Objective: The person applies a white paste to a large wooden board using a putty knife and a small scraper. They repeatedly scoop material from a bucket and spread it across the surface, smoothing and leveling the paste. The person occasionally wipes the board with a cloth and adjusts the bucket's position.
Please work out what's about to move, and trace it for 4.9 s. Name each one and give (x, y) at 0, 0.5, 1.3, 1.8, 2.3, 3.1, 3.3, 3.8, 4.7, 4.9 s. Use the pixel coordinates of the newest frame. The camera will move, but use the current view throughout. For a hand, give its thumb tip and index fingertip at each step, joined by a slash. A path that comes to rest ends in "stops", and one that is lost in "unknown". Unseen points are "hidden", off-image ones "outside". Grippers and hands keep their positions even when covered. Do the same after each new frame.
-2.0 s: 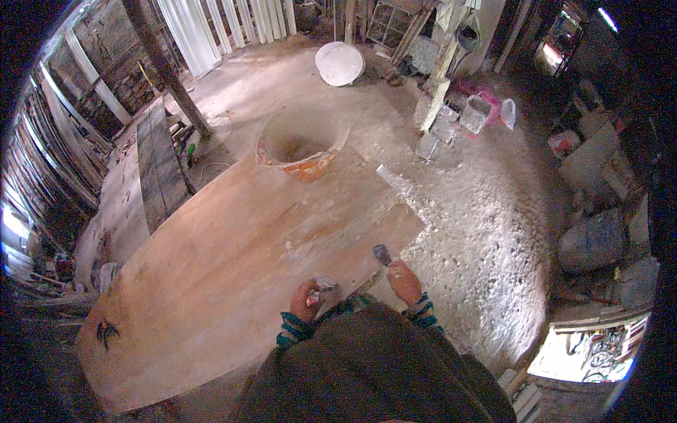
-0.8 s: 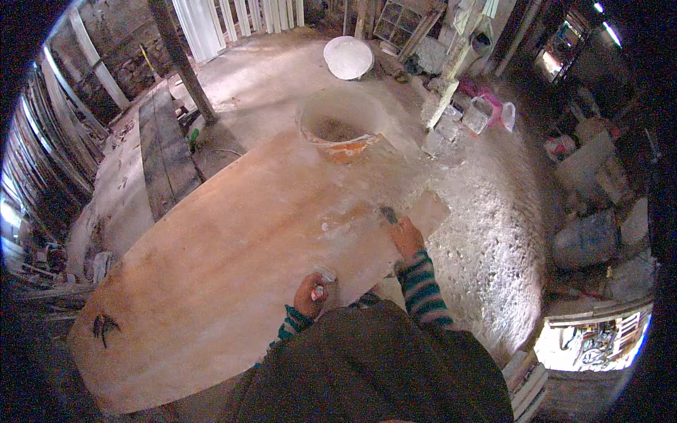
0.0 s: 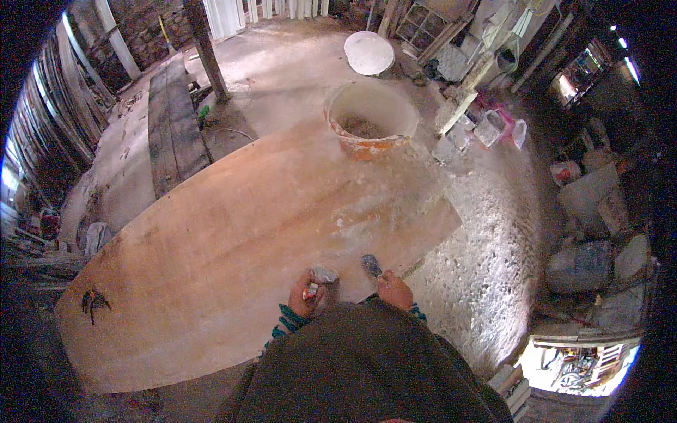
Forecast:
metal putty knife: (372, 266) (364, 265) (362, 261) (355, 246) (346, 226) (380, 224) (415, 230) (423, 215) stops
small paintbrush: (318, 280) (320, 279) (318, 285) (321, 285) (320, 282) (327, 261) (374, 220) (294, 274) (344, 251) (391, 231)
left hand: (320, 290)/(317, 274) (321, 286)/(315, 267) (326, 292)/(318, 287) (326, 291)/(321, 288) (324, 286)/(319, 281) (334, 262)/(329, 259) (386, 223)/(379, 221) (299, 274)/(293, 271) (347, 255)/(343, 249) (393, 237)/(389, 229)
right hand: (379, 280)/(384, 276) (370, 280)/(374, 276) (368, 272)/(374, 270) (360, 259)/(366, 256) (353, 240)/(357, 237) (395, 233)/(395, 229) (427, 240)/(429, 236) (439, 226)/(438, 223) (440, 220)/(439, 216) (437, 221)/(435, 216)

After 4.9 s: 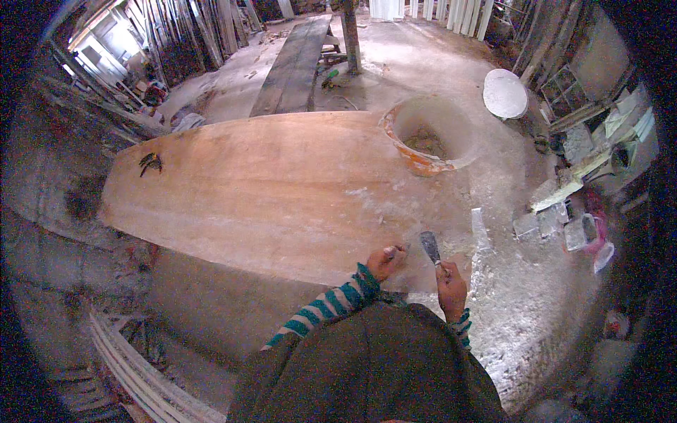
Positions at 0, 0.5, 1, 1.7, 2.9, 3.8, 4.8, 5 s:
metal putty knife: (432, 250) (360, 258) (350, 251) (437, 260) (426, 259) (420, 262) (397, 256) (385, 234)
small paintbrush: (396, 250) (268, 262) (274, 255) (362, 232) (375, 202) (419, 214) (368, 192) (315, 193)
left hand: (393, 256)/(396, 247) (274, 260)/(272, 257) (278, 255)/(279, 252) (368, 237)/(372, 230) (374, 203)/(373, 198) (416, 219)/(420, 212) (375, 194)/(380, 190) (319, 193)/(323, 191)
right hand: (439, 270)/(442, 265) (373, 273)/(376, 268) (361, 264)/(366, 260) (439, 279)/(444, 278) (428, 279)/(433, 278) (420, 282)/(426, 281) (398, 276)/(404, 270) (384, 250)/(388, 247)

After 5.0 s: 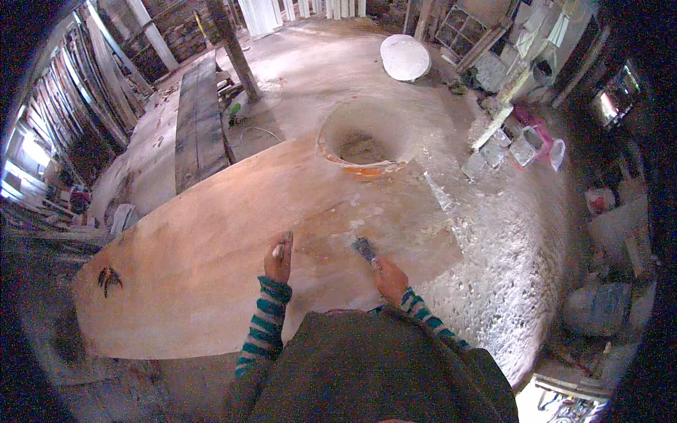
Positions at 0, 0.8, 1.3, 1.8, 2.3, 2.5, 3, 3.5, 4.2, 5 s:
metal putty knife: (366, 251) (365, 234) (372, 246) (367, 235) (354, 246) (360, 250) (364, 250) (363, 238) (368, 226) (367, 206)
small paintbrush: (282, 245) (295, 262) stops
left hand: (287, 244)/(289, 240) (301, 262)/(299, 257) (300, 259)/(299, 254) (302, 262)/(298, 255) stops
right hand: (373, 266)/(374, 260) (372, 243)/(375, 238) (380, 257)/(384, 250) (377, 250)/(379, 246) (364, 258)/(367, 255) (369, 259)/(371, 255) (373, 261)/(376, 253) (374, 252)/(376, 246) (376, 235)/(379, 232) (376, 215)/(380, 210)

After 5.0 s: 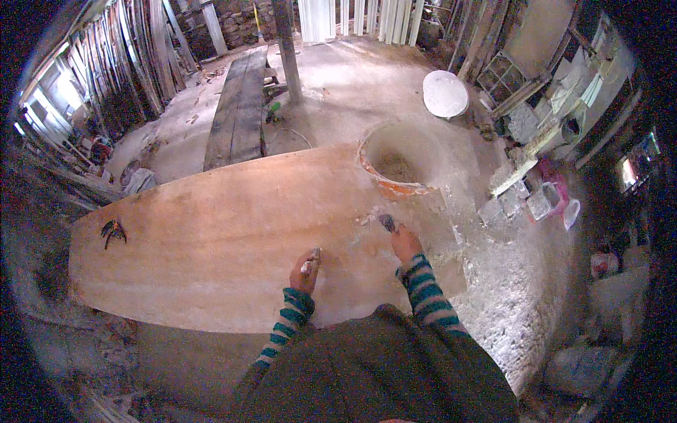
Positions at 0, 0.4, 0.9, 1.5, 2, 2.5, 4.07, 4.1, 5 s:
metal putty knife: (388, 223) (388, 221) (372, 222) (361, 225) (360, 243) (391, 271) (372, 271) (369, 262) (364, 226)
small paintbrush: (311, 261) (311, 262) (310, 259) (309, 261) (310, 260) (312, 217) (290, 266) stops
left hand: (317, 263)/(314, 256) (316, 263)/(316, 259) (315, 262)/(314, 258) (314, 266)/(313, 259) (316, 263)/(315, 258) (314, 218)/(312, 214) (293, 261)/(294, 256) stops
right hand: (394, 234)/(399, 230) (395, 230)/(397, 227) (378, 232)/(381, 229) (368, 236)/(371, 230) (367, 254)/(369, 248) (399, 284)/(403, 282) (381, 285)/(383, 277) (377, 277)/(378, 269) (371, 234)/(371, 225)

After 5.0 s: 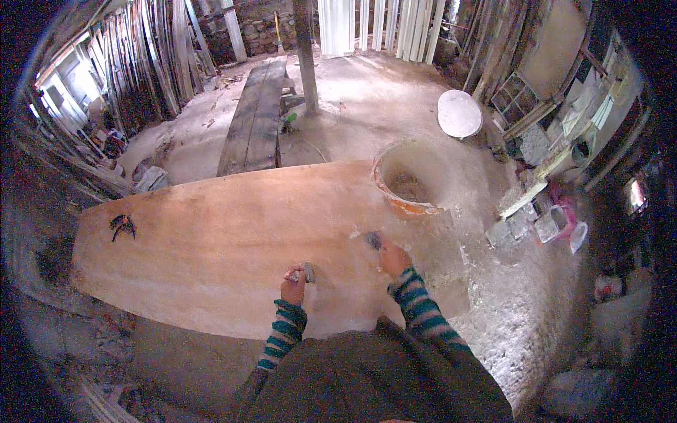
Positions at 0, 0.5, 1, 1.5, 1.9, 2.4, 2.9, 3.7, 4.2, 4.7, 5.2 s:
metal putty knife: (374, 241) (400, 258) (423, 297) (416, 289) (410, 288) (412, 292) (398, 292) (416, 298) (371, 308) (347, 269) (364, 288)
small paintbrush: (301, 274) (339, 230) (374, 241) (404, 254) (254, 224) (398, 262) (324, 259) (407, 296) (270, 267) (282, 298) (288, 290)
left hand: (303, 271)/(303, 269) (339, 232)/(340, 224) (378, 243)/(376, 236) (404, 259)/(408, 250) (255, 221)/(256, 220) (398, 264)/(399, 252) (331, 257)/(328, 256) (397, 296)/(401, 286) (276, 264)/(274, 263) (288, 299)/(284, 297) (293, 291)/(292, 288)
right hand: (381, 250)/(381, 241) (406, 273)/(412, 267) (429, 313)/(432, 310) (425, 307)/(428, 303) (419, 307)/(422, 302) (421, 310)/(426, 305) (408, 311)/(413, 305) (419, 317)/(425, 312) (383, 325)/(385, 315) (358, 276)/(355, 268) (378, 302)/(383, 297)

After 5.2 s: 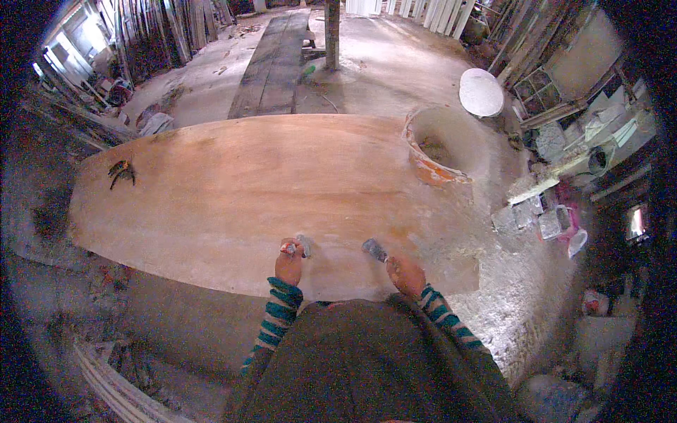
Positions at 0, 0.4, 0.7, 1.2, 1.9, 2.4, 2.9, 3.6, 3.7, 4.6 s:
metal putty knife: (376, 251) (368, 245) (362, 233) (363, 249) (428, 276) (435, 288) (434, 277) (449, 268) (452, 268) (463, 251)
small paintbrush: (296, 246) (297, 248) (301, 248) (308, 224) (328, 196) (431, 245) (376, 244) (380, 258) (385, 259) (403, 272)
left hand: (301, 248)/(300, 244) (302, 248)/(300, 246) (305, 249)/(302, 246) (316, 227)/(313, 222) (336, 199)/(335, 198) (435, 249)/(437, 240) (374, 249)/(373, 245) (382, 264)/(382, 259) (386, 265)/(385, 261) (402, 277)/(403, 272)
right hand: (389, 268)/(393, 263) (378, 259)/(382, 255) (371, 245)/(376, 243) (373, 264)/(377, 259) (430, 296)/(435, 294) (432, 304)/(437, 301) (429, 296)/(435, 292) (446, 283)/(449, 284) (450, 287)/(452, 287) (459, 260)/(462, 259)

